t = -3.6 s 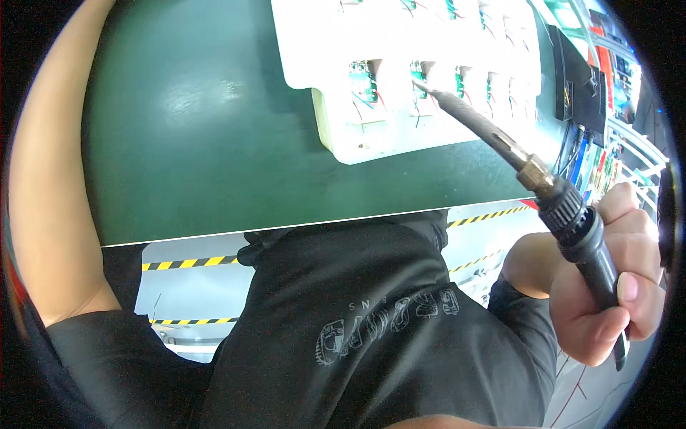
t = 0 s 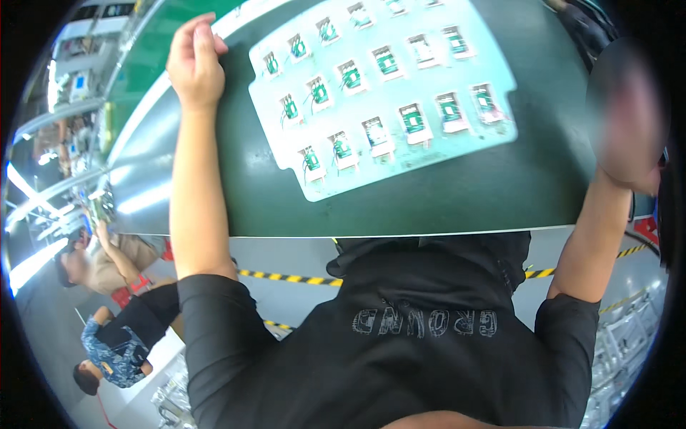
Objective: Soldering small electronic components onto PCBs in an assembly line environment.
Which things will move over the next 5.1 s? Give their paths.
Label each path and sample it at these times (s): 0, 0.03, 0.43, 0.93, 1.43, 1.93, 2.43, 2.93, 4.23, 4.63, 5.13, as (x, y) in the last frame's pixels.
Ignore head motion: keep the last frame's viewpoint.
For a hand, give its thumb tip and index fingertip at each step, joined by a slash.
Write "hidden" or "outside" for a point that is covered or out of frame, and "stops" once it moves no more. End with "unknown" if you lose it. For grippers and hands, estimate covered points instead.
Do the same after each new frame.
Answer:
black soldering iron: (594, 36) (595, 35) hidden (628, 107) (620, 92) (620, 63) hidden hidden hidden (608, 46) (603, 42)
mint green cover plate with cutouts: (375, 86) (375, 86) (343, 79) (310, 66) (156, 151) (166, 184) (166, 184) (166, 184) (168, 144) (167, 153) (167, 153)
cream fixture tray of PCBs: (381, 102) (381, 102) (381, 102) (381, 102) (381, 102) (381, 102) outside hidden hidden hidden hidden
left hand: (208, 25)/(217, 23) (207, 28)/(215, 25) (229, 119)/(243, 132) (168, 123)/(188, 98) (147, 199)/(150, 181) (339, 193)/(249, 139) (367, 7)/outside (233, 87)/(183, 65) (174, 170)/(161, 172) (323, 305)/(325, 305) (316, 304)/(318, 300)

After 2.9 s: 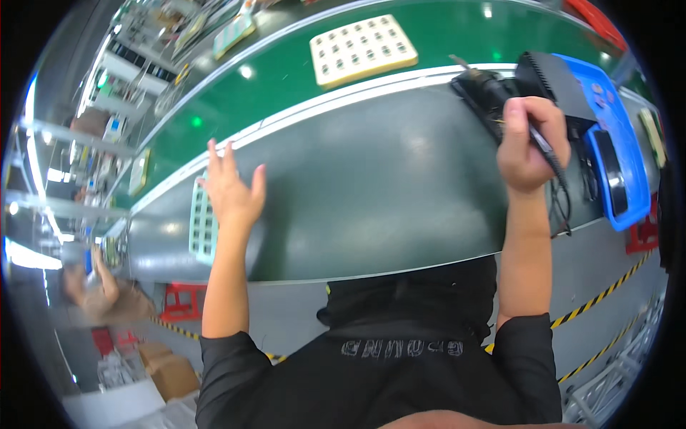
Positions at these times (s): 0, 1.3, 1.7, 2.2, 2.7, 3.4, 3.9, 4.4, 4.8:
black soldering iron: (506, 105) (547, 118) (519, 95) (518, 93) (516, 89) (529, 97) stops
mint green cover plate with cutouts: (204, 220) (199, 202) (197, 209) stops
left hand: (260, 168)/(228, 144) (201, 224)/(187, 224) (312, 345)/(314, 345) (306, 349)/(308, 346) (312, 345)/(312, 344) (308, 343)/(311, 342) (310, 344)/(310, 342) (371, 189)/(356, 185) (392, 218)/(362, 212)
right hand: (514, 101)/(519, 105) (561, 109)/(561, 116) (525, 88)/(528, 92) (518, 86)/(525, 91) (519, 84)/(524, 85) (530, 93)/(537, 96) (491, 207)/(503, 191) (491, 311)/(486, 311) (474, 233)/(471, 236)

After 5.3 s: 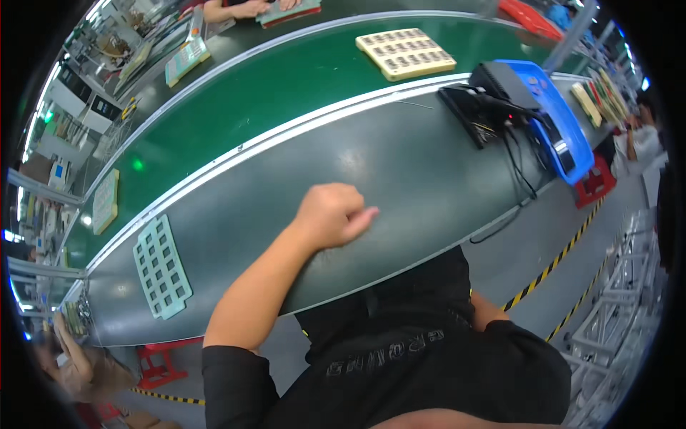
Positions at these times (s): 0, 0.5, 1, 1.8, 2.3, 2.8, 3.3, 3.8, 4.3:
left hand: (370, 213)/(348, 218) (320, 168)/(300, 178) (312, 165)/(294, 175) (301, 159)/(282, 173) (293, 167)/(274, 183) (314, 165)/(295, 176) (326, 165)/(307, 175) (335, 162)/(319, 172) (325, 164)/(307, 175)
right hand: (440, 242)/(442, 241) (460, 257)/(464, 250) (433, 219)/(438, 206) (400, 183)/(408, 156) (392, 191)/(399, 164) (404, 186)/(411, 161) (411, 185)/(415, 161) (342, 136)/(332, 113) (342, 144)/(331, 123)

